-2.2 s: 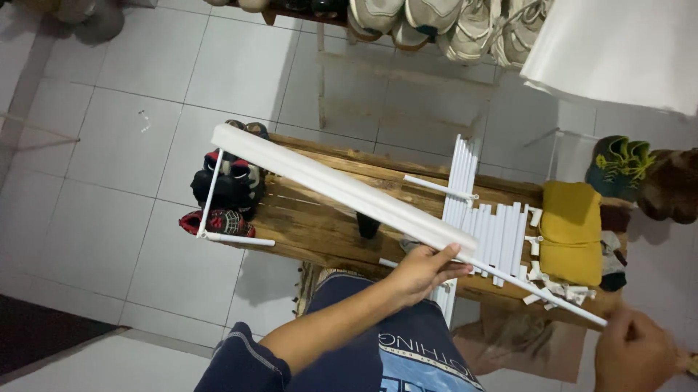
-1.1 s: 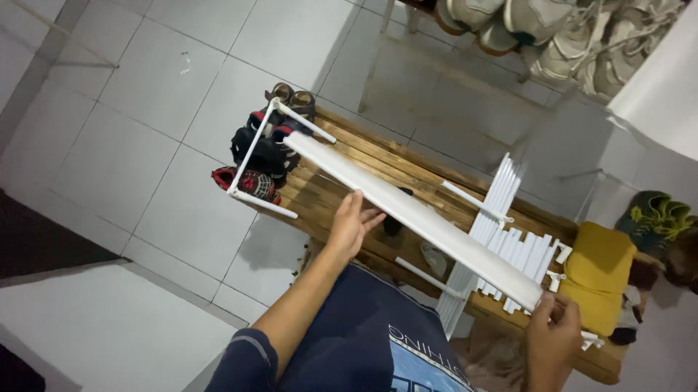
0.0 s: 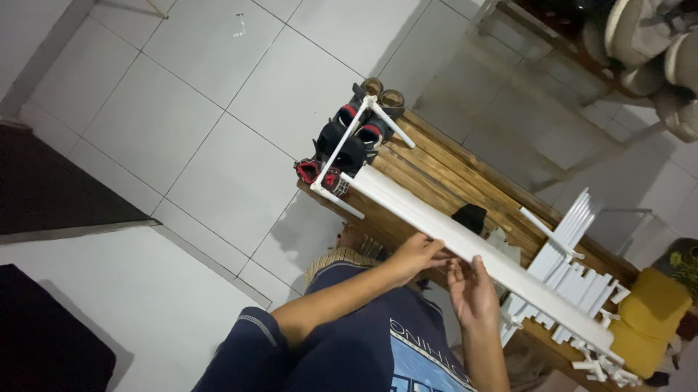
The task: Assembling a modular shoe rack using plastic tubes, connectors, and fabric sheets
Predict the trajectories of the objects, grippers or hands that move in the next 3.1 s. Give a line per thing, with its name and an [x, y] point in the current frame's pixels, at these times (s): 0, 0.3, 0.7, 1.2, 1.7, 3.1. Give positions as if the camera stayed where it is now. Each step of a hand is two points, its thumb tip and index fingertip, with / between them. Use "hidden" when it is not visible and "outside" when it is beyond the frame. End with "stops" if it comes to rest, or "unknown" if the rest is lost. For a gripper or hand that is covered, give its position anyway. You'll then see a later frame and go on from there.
white fabric sheet: [480, 253] [483, 255] [500, 262] [493, 263] [494, 262] [494, 252]
long white tube: [476, 265] [481, 265] [496, 277] [489, 278] [490, 277] [490, 268]
white tube frame with connectors: [342, 143] [342, 143] [342, 143] [341, 144] [353, 147] [366, 155]
short white tube with connector: [392, 124] [392, 124] [392, 124] [388, 124] [395, 129] [408, 151]
left hand: [445, 242]/[447, 243] [395, 225]/[397, 237] [321, 177]/[320, 178] [327, 178]/[321, 177] [343, 177]/[338, 174] [346, 175]/[355, 176]
right hand: [477, 257]/[466, 253] [484, 258]/[482, 256] [486, 264]/[485, 256] [472, 259]/[475, 251] [480, 264]/[481, 256] [476, 256]/[466, 258]

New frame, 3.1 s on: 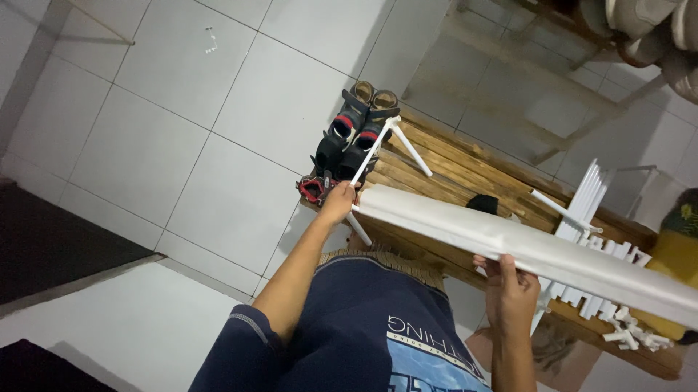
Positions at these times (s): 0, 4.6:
white fabric sheet: [523, 248] [467, 279]
long white tube: [521, 266] [469, 304]
white tube frame with connectors: [368, 160] [270, 236]
left hand: [351, 185]/[361, 184] [282, 263]/[286, 274]
right hand: [504, 255]/[495, 258] [687, 284]/[659, 301]

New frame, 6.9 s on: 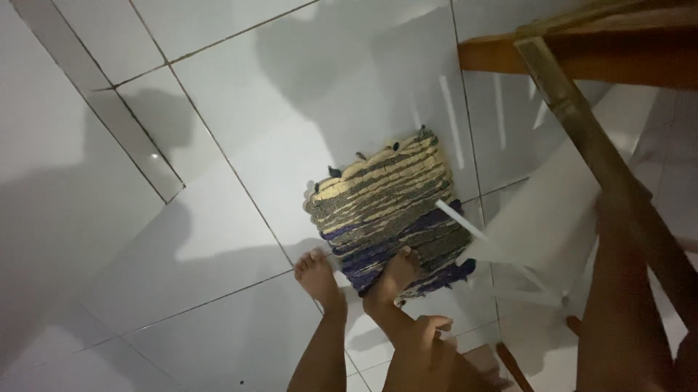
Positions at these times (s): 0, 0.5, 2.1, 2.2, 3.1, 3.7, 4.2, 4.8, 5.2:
white fabric sheet: [551, 207] [467, 262] [341, 218] [358, 231] outside hidden hidden hidden hidden
long white tube: [480, 301] [469, 323] [403, 223] [412, 239] outside hidden hidden hidden hidden
white tube frame with connectors: [496, 248] [406, 371] [263, 282] [279, 317] hidden hidden hidden hidden hidden
short white tube with connector: hidden hidden [496, 151] [491, 176] outside outside hidden outside outside
left hand: [318, 254]/[318, 258] [310, 261]/[311, 265] [288, 315]/[304, 288] [292, 338]/[307, 307] unknown
right hand: [424, 331]/[440, 321] [497, 273]/[488, 276] [472, 186]/[473, 191] [470, 207]/[478, 199] outside outside unknown

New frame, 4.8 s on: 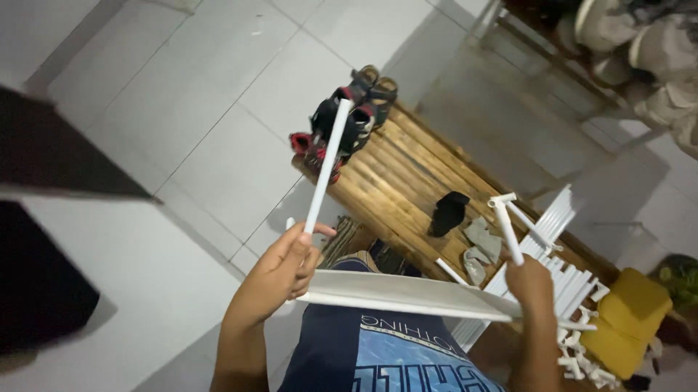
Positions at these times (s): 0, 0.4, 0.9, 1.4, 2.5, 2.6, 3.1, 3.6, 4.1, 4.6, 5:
white fabric sheet: [409, 292] [440, 235] [440, 218] [447, 266] [459, 236] [459, 237] [464, 228] [469, 239] [471, 238] [479, 235] [469, 240]
long white tube: [436, 311] [433, 260] [434, 236] [461, 264] [452, 254] [451, 255] [449, 260] [452, 266] [457, 265] [467, 262] [463, 272]
white tube frame with connectors: [320, 196] [381, 131] [418, 125] [417, 118] [404, 152] [404, 154] [403, 162] [403, 172] [410, 178] [422, 174] [423, 183]
short white tube with connector: [509, 232] [526, 284] [489, 306] [546, 298] [568, 290] [570, 291] [590, 243] [527, 175] [494, 179] [489, 173] [483, 151]
left hand: [309, 236]/[335, 236] [354, 161]/[374, 179] [387, 140]/[406, 157] [395, 136]/[409, 149] [395, 158]/[402, 173] [397, 160]/[404, 176] [396, 166]/[403, 182] [400, 181]/[403, 171] [416, 173]/[416, 179] [437, 161]/[442, 166] [441, 169]/[438, 183]
right hand: [507, 257]/[513, 267] [521, 303]/[526, 316] [475, 319]/[476, 338] [539, 312]/[536, 327] [540, 290]/[550, 295] [541, 292]/[552, 298] [561, 247]/[572, 244] [518, 178]/[530, 166] [498, 172]/[499, 160] [494, 155]/[489, 148] [489, 128]/[472, 144]

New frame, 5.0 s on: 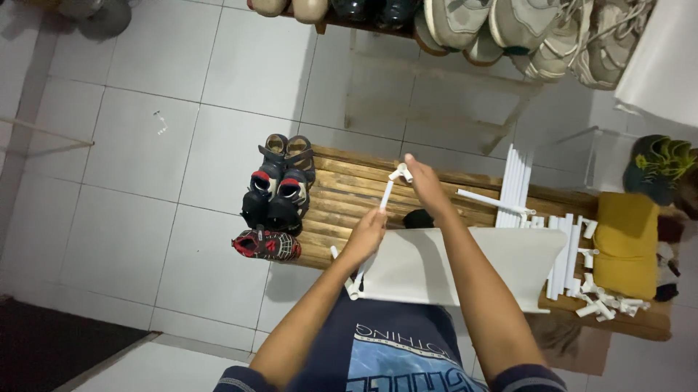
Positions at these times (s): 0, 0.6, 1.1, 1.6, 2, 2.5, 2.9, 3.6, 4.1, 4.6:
long white tube: [450, 303] [456, 312] [460, 315] [458, 313] [453, 311] [432, 310] [417, 301] [405, 299] [406, 295] [411, 295]
white tube frame with connectors: [374, 232] [375, 239] [376, 242] [375, 240] [370, 243] [356, 233] [349, 224] stops
short white tube with connector: [410, 180] [414, 183] [407, 183] [403, 184] [388, 189] [372, 180] [363, 174] stops
long white tube: hidden hidden hidden hidden hidden hidden hidden [495, 334] [466, 323] [468, 328]
left hand: [383, 210]/[387, 225] [386, 214]/[385, 229] [386, 214]/[386, 229] [387, 210]/[386, 226] [384, 209]/[381, 224] [364, 208]/[364, 221] [352, 197]/[355, 213] stops
right hand: [404, 157]/[397, 176] [389, 173]/[392, 182] [390, 176]/[390, 185] [390, 179]/[391, 189] [375, 180]/[376, 186] [457, 201]/[456, 200] [531, 311]/[530, 311] [479, 324]/[485, 326] [460, 339]/[465, 334] outside

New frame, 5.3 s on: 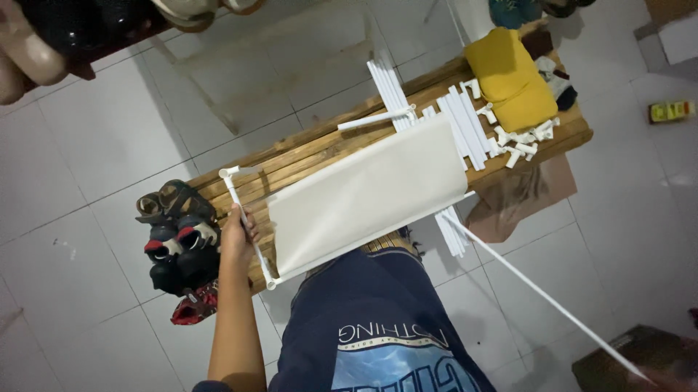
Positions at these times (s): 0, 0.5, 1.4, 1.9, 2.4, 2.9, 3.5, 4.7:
white fabric sheet: [368, 196] [367, 195] [363, 185] [360, 184] [359, 183] [362, 180] [361, 185] [366, 193]
long white tube: [374, 237] [378, 238] [397, 220] stops
long white tube: [540, 292] [540, 190] [537, 130] [585, 97] [596, 118] [637, 114] [638, 144] [550, 135]
left hand: [234, 203]/[250, 212] [238, 204]/[247, 215] [435, 148]/[431, 144] [437, 128]/[439, 119] [432, 123]/[427, 108] [461, 119]/[464, 114] [467, 137]/[469, 131] [484, 142]/[485, 137]
right hand: [632, 358]/[633, 371] [637, 259]/[646, 255] [566, 131]/[617, 125] [493, 127]/[487, 135] [519, 131]/[511, 136] [598, 105]/[594, 108] [594, 133]/[588, 133] [604, 120]/[605, 118]

